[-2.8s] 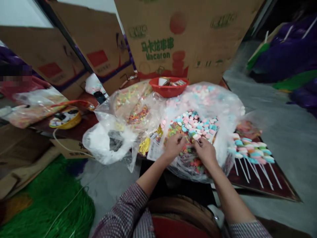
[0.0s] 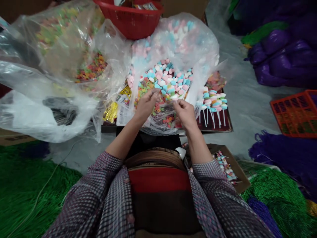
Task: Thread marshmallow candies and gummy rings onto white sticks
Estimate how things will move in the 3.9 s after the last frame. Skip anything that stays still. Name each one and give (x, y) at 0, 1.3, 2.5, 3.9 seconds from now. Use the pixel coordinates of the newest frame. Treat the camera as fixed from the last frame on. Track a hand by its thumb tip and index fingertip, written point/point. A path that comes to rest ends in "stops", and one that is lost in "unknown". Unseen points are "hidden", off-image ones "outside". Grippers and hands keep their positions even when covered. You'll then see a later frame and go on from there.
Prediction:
white stick with threaded candies: (173, 95) (169, 97) (166, 116) (224, 100)
left hand: (158, 92)/(161, 92) (166, 110)/(162, 105) (159, 103)/(159, 104) unknown
right hand: (172, 101)/(175, 108) (163, 104)/(166, 106) (169, 125)/(167, 132) (194, 115)/(190, 123)

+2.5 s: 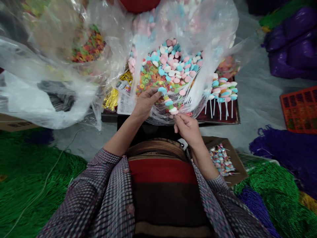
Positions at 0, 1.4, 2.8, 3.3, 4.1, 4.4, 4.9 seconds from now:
white stick with threaded candies: (170, 104) (237, 87) hidden hidden hidden hidden hidden
white plastic stick: hidden hidden (191, 89) (178, 99) (179, 120) (186, 92) (180, 90)
right hand: (173, 114)/(169, 122) (201, 103)/(195, 112) (199, 90)/(194, 89) (196, 104)/(197, 105) (183, 116)/(179, 117) (184, 92)/(183, 100) (178, 92)/(178, 92)

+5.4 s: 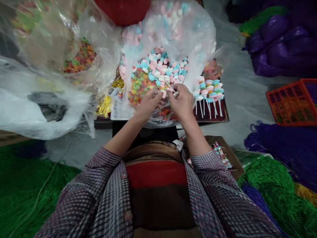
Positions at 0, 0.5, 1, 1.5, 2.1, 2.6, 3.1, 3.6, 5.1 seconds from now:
white plastic stick: (171, 89) (167, 95) (164, 105) (165, 108) (165, 110) (175, 97) (176, 94) (171, 99) (169, 106)
pink marshmallow: (163, 94) (158, 94) (156, 96) (159, 98) (158, 102) (173, 91) (174, 87) (168, 91) (168, 106)
green gummy ring: hidden hidden hidden hidden hidden hidden hidden (160, 97) (167, 102)
left hand: (163, 91)/(161, 95) (161, 94)/(157, 98) (156, 97)/(156, 96) (159, 101)/(158, 99) (159, 107)/(160, 103) (164, 93)/(162, 96) (163, 93)/(160, 93) (161, 95)/(160, 98) (165, 101)/(165, 103)
right hand: (167, 88)/(167, 88) (159, 96)/(158, 96) (162, 108)/(157, 107) (164, 110)/(158, 110) (162, 112)/(163, 121) (170, 94)/(170, 99) (167, 92)/(167, 97) (162, 97)/(162, 98) (169, 105)/(169, 115)

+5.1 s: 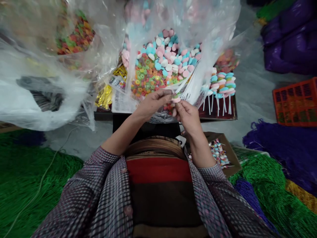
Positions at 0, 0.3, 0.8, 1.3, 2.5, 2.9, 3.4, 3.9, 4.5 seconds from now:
white plastic stick: (176, 100) (195, 75) (187, 75) (189, 76) (174, 103) (170, 103) (169, 104) (178, 93) (164, 78)
pink marshmallow: (176, 100) (193, 68) (186, 70) (182, 76) (176, 103) (173, 107) (170, 108) (178, 95) (164, 76)
green gummy ring: (174, 96) hidden hidden hidden hidden (171, 104) (168, 105) (177, 90) hidden
blue and pink marshmallow: hidden hidden hidden (166, 77) (160, 88) (162, 87) (163, 92) (176, 84) hidden
left hand: (173, 95)/(172, 96) (162, 86)/(164, 88) (163, 65)/(160, 69) (166, 78)/(164, 76) (159, 87)/(159, 87) (161, 87)/(161, 86) (160, 93)/(164, 89) (157, 91)/(163, 84) (160, 78)/(157, 82)
right hand: (177, 99)/(175, 110) (188, 74)/(187, 77) (184, 76)/(185, 72) (180, 76)/(182, 80) (173, 105)/(170, 113) (172, 111)/(169, 120) (170, 111)/(165, 118) (173, 95)/(173, 106) (159, 83)/(161, 86)

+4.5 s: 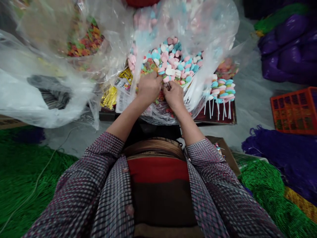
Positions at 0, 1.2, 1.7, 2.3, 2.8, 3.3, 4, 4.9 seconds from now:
white plastic stick: (167, 82) (168, 81) (167, 83) (168, 103) (169, 103) (170, 103) (169, 104) (191, 70)
pink marshmallow: (167, 79) (169, 82) (168, 85) (170, 106) (171, 106) (171, 105) (169, 106) (191, 71)
green gummy ring: hidden (167, 77) (166, 80) (168, 102) (169, 102) (169, 101) (168, 103) (185, 80)
blue and pink marshmallow: hidden (166, 69) (165, 74) (164, 97) (166, 97) (167, 97) (167, 100) (189, 64)
orange gummy ring: hidden (158, 89) (161, 92) (158, 88) (159, 89) (164, 92) (166, 95) hidden
left hand: (163, 82)/(160, 85) (158, 87)/(157, 89) (161, 91)/(161, 93) (158, 84)/(157, 87) (158, 89)/(156, 88) (162, 94)/(163, 93) (171, 92)/(169, 97) (164, 79)/(165, 73)
right hand: (162, 86)/(164, 89) (164, 82)/(162, 92) (166, 85)/(163, 93) (171, 111)/(170, 120) (172, 111)/(171, 119) (169, 108)/(166, 115) (168, 108)/(167, 117) (189, 78)/(188, 80)

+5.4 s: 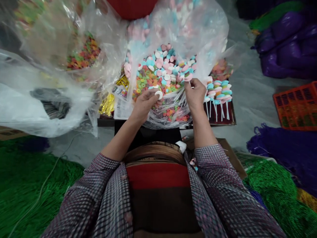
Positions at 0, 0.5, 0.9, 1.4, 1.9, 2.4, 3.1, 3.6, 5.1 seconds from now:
white plastic stick: (187, 75) (181, 80) (173, 92) (169, 92) (168, 110) (171, 111) (166, 107) (159, 105) (227, 93)
pink marshmallow: (188, 77) (182, 83) (173, 94) (170, 95) (171, 114) (173, 116) (168, 110) (161, 108) (227, 93)
green gummy ring: (187, 73) (181, 79) (172, 90) (169, 91) (168, 111) (171, 112) (166, 107) (158, 105) hidden
blue and pink marshmallow: (186, 69) (180, 74) (171, 86) (167, 86) (165, 106) (169, 107) (164, 103) (155, 101) (226, 88)
orange gummy ring: hidden (178, 68) (169, 80) (163, 80) (162, 102) (165, 103) (162, 100) (152, 97) hidden
blue and white marshmallow: (158, 95) (161, 97) (164, 97) (163, 99) (158, 93) (161, 97) (159, 96) (151, 92) (226, 82)
left hand: (161, 93)/(157, 92) (163, 96)/(160, 96) (164, 94)/(165, 98) (164, 96)/(165, 98) (157, 93)/(160, 92) (160, 100)/(161, 92) (158, 99)/(158, 92) (149, 80)/(152, 90) (150, 93)/(151, 92)
right hand: (183, 79)/(183, 82) (173, 86)/(175, 85) (168, 98)/(166, 97) (167, 98)/(166, 95) (168, 117)/(171, 128) (172, 119)/(178, 130) (166, 114)/(169, 123) (166, 114)/(162, 117) (225, 96)/(222, 96)

